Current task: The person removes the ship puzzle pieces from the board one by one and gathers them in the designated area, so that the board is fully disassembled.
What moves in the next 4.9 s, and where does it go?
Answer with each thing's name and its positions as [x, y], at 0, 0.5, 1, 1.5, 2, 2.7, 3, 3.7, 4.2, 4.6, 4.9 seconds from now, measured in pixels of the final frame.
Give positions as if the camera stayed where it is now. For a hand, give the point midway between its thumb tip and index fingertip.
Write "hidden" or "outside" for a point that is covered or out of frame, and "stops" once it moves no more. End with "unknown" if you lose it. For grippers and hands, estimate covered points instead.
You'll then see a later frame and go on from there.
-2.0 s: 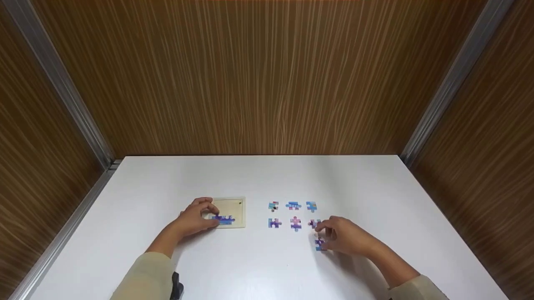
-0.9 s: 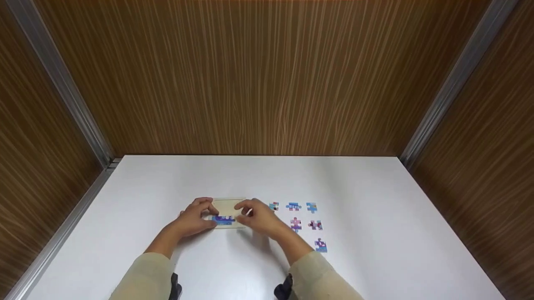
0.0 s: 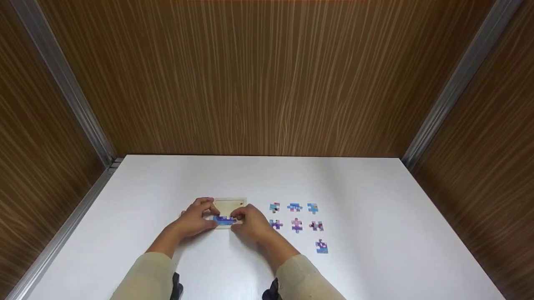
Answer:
wide blue edge puzzle piece: [228, 221] [228, 221] [228, 220] [227, 221] [227, 221] [227, 221] [231, 221] [253, 224] [279, 228] [292, 236] [297, 243]
right hand: [237, 221] [236, 220] [235, 219] [234, 220] [234, 223] [236, 221] [241, 220] [262, 223] [287, 229] [301, 236] [306, 242]

